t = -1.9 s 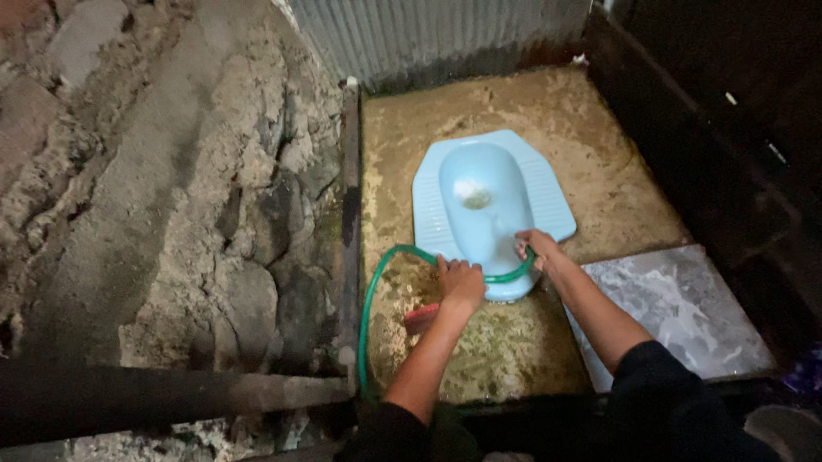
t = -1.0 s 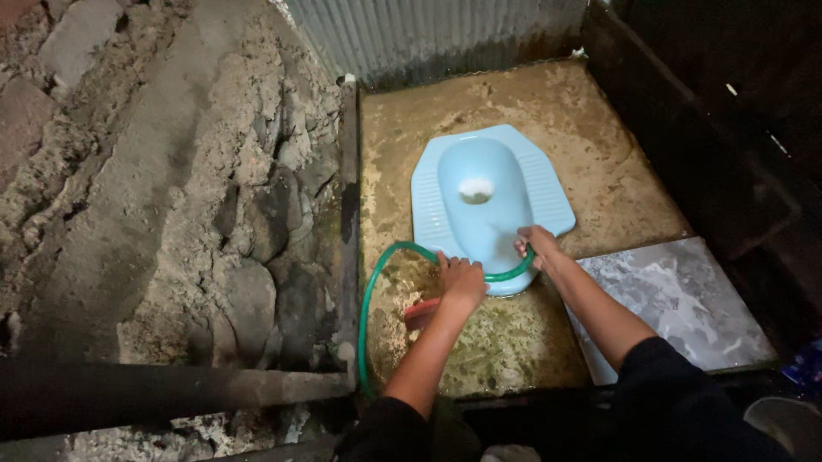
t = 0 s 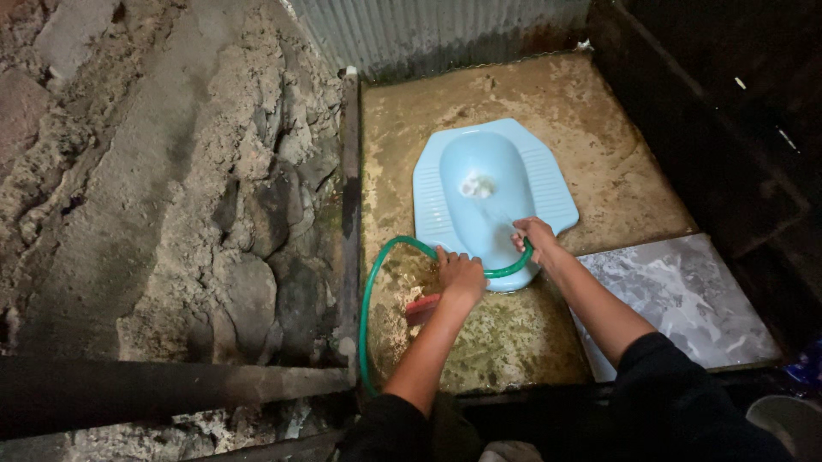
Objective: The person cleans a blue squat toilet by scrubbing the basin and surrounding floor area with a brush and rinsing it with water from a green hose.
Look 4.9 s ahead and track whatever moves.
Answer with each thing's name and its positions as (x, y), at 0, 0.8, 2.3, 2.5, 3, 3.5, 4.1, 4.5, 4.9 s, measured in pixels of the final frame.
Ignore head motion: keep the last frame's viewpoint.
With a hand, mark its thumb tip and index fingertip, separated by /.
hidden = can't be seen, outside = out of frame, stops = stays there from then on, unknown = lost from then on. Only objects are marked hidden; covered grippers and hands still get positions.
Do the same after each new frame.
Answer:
green garden hose: (397, 239) (396, 238) (393, 241) (386, 250) (346, 271) (271, 302) (283, 307) (363, 285) (398, 261)
red scrub brush: (423, 308) (423, 308) (423, 308) (423, 308) (423, 308) (383, 317) (434, 365) (454, 300) (579, 251)
left hand: (487, 280)/(474, 265) (488, 281)/(474, 264) (504, 267)/(493, 264) (506, 264)/(495, 263) (425, 260)/(423, 258) (343, 276)/(340, 275) (375, 278)/(363, 292) (460, 270)/(449, 266) (500, 248)/(489, 248)
right hand: (515, 221)/(517, 220) (512, 222)/(512, 223) (517, 208)/(516, 207) (507, 213)/(500, 205) (450, 233)/(443, 234) (393, 333)/(379, 303) (443, 371)/(418, 355) (462, 314)/(451, 294) (576, 258)/(575, 249)

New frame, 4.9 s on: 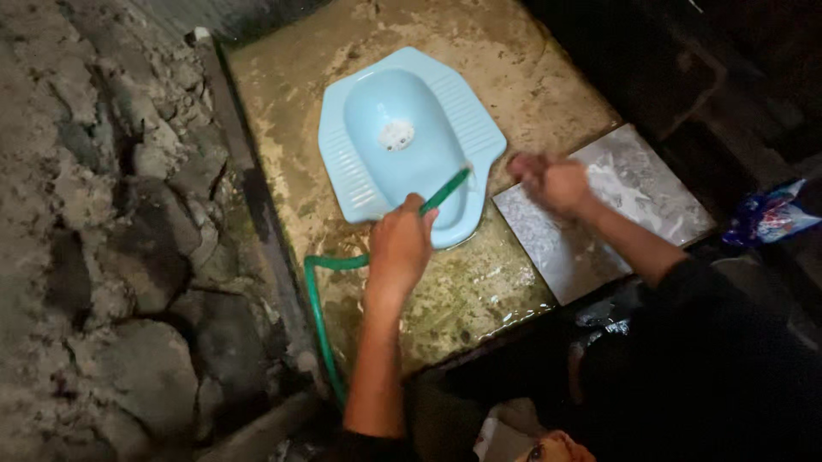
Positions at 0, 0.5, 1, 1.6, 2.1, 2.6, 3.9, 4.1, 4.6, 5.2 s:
green garden hose: (321, 262) (355, 228) (434, 214) (415, 195) (421, 225) (417, 216) (252, 193) (258, 184) (267, 177) (270, 170)
red scrub brush: (527, 169) (510, 180) (617, 101) (585, 112) (604, 107) (541, 147) (383, 148) (367, 128) (348, 63) (335, 58)
left hand: (436, 208)/(424, 211) (483, 195)/(466, 192) (546, 128)/(539, 127) (528, 153)/(509, 153) (537, 140)/(533, 125) (529, 146)/(531, 129) (321, 133)/(311, 132) (327, 124)/(317, 121) stops
right hand: (526, 177)/(522, 168) (510, 195)/(508, 173) (601, 122)/(610, 101) (576, 129)/(579, 115) (599, 120)/(606, 112) (541, 164)/(541, 145) (389, 155)/(389, 137) (377, 136)/(369, 117) (348, 81)/(360, 56) (344, 76)/(339, 47)

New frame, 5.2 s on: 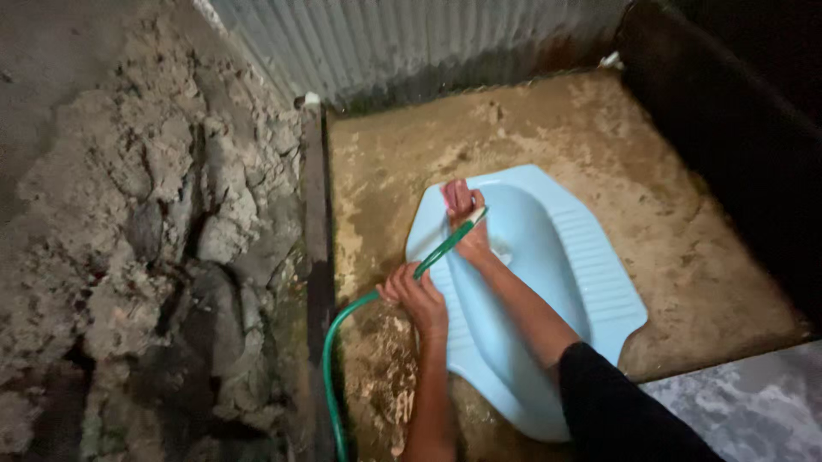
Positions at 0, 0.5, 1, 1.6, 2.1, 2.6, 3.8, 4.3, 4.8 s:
red scrub brush: (452, 195) (485, 210) (473, 243) (494, 219) (470, 234) (514, 219) (505, 240) (474, 258) (479, 247)
left hand: (424, 269)/(417, 264) (430, 271)/(421, 264) (432, 267)/(424, 258) (440, 272)/(433, 263) (438, 266)/(433, 257) (436, 272)/(430, 261) (439, 268)/(435, 258) (440, 266)/(437, 256) (432, 266)/(428, 257)
right hand: (451, 209)/(457, 182) (504, 221)/(484, 208) (467, 252)/(466, 241) (500, 234)/(492, 220) (454, 242)/(457, 238) (521, 229)/(505, 216) (504, 254)/(493, 244) (469, 254)/(478, 253) (475, 234)/(485, 238)

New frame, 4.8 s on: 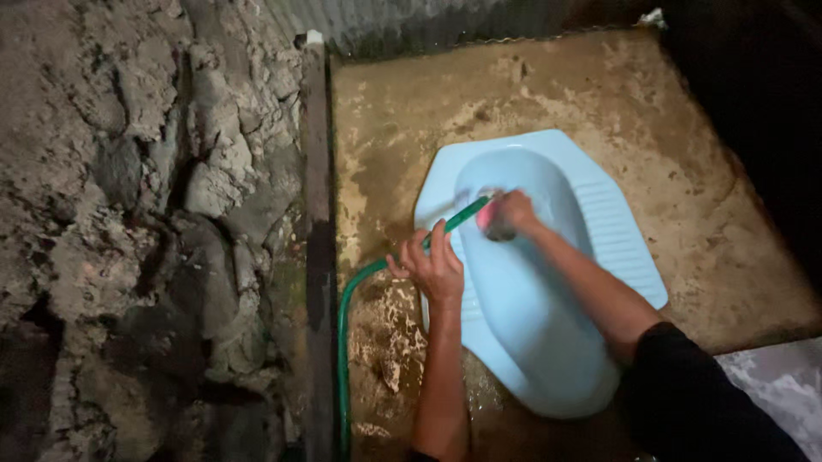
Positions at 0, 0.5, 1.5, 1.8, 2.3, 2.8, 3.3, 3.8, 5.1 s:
green garden hose: (355, 281) (354, 280) (353, 280) (354, 280) (358, 274) (357, 273) (354, 275) (358, 279) (404, 360)
red scrub brush: (488, 216) (489, 214) (494, 215) (490, 212) (495, 223) (494, 222) (501, 198) (529, 231) (504, 265)
left hand: (447, 233)/(443, 224) (446, 232)/(443, 223) (446, 230)/(441, 222) (444, 232)/(438, 222) (442, 227)/(435, 219) (442, 229)/(434, 219) (439, 229)/(432, 221) (441, 230)/(433, 222) (526, 277)/(517, 271)
right hand: (486, 202)/(495, 206) (492, 217)/(497, 214) (502, 207)/(499, 205) (492, 202)/(487, 200) (495, 229)/(493, 228) (500, 223)/(498, 220) (501, 209)/(499, 206) (543, 239)/(516, 223) (507, 278)/(507, 249)

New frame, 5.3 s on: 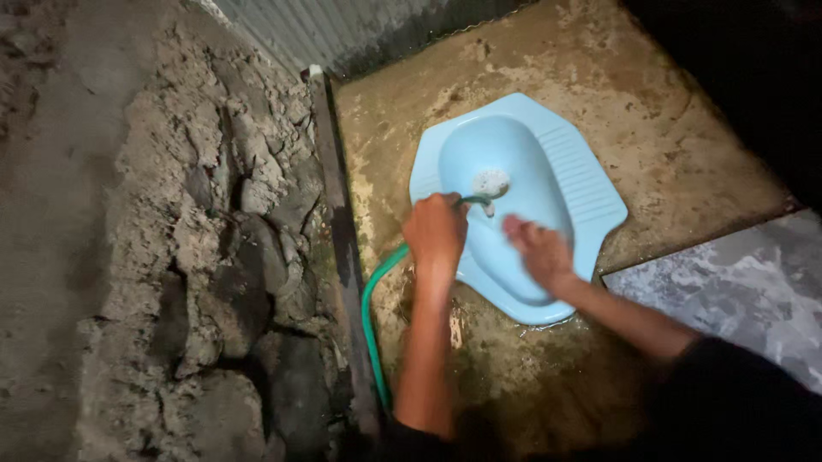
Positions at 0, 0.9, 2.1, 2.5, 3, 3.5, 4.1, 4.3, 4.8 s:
green garden hose: (381, 269) (388, 354) (334, 371) (336, 379) (377, 348) (422, 331) (450, 271) (426, 245) (419, 237)
red scrub brush: (516, 230) (533, 249) (444, 277) (448, 292) (546, 283) (596, 197) (569, 138) (560, 108) (495, 102)
left hand: (469, 205)/(462, 204) (506, 278)/(498, 265) (414, 280)/(410, 278) (428, 291)/(414, 288) (506, 297)/(479, 300) (537, 232)/(522, 232) (504, 186)/(499, 171) (460, 172)/(454, 159) (440, 169)/(431, 156)
right hand: (518, 245)/(505, 224) (540, 262)/(530, 241) (436, 292)/(437, 271) (448, 289)/(450, 273) (556, 303)/(538, 284) (589, 217)/(599, 210) (567, 162)/(570, 137) (556, 133)/(554, 106) (496, 125)/(494, 107)

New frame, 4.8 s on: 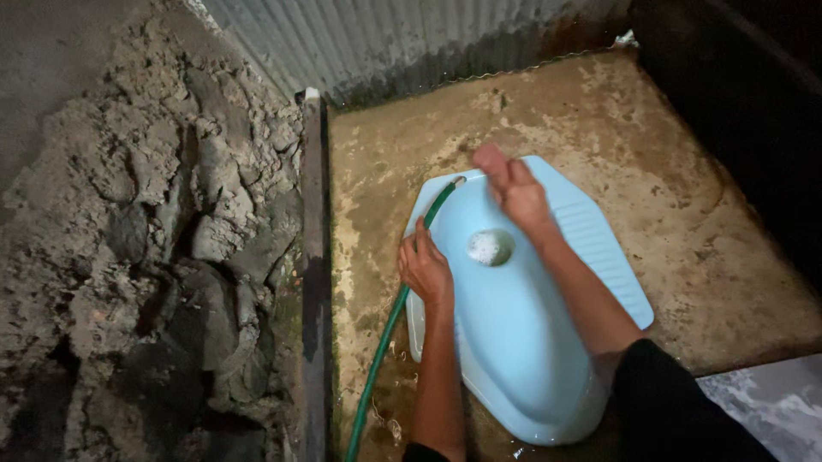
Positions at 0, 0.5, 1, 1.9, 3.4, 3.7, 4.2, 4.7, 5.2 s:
green garden hose: (396, 311) (377, 320) (370, 322) (369, 325) (368, 326) (369, 322) (370, 333) (358, 388) (326, 429)
red scrub brush: (493, 163) (510, 220) (490, 253) (496, 247) (487, 256) (486, 242) (504, 268) (523, 333) (523, 393)
left hand: (427, 233)/(419, 218) (430, 238)/(428, 226) (429, 239)/(426, 227) (430, 239)/(428, 233) (427, 242)/(424, 234) (429, 241)/(429, 235) (431, 245)/(428, 236) (446, 285)/(431, 285) (454, 325)/(446, 321)
right hand: (492, 187)/(492, 168) (511, 219)/(508, 226) (488, 249)/(495, 245) (497, 251)/(507, 243) (487, 254)/(494, 248) (488, 245)/(482, 233) (504, 284)/(506, 279) (523, 348)/(532, 334) (514, 402)/(542, 368)

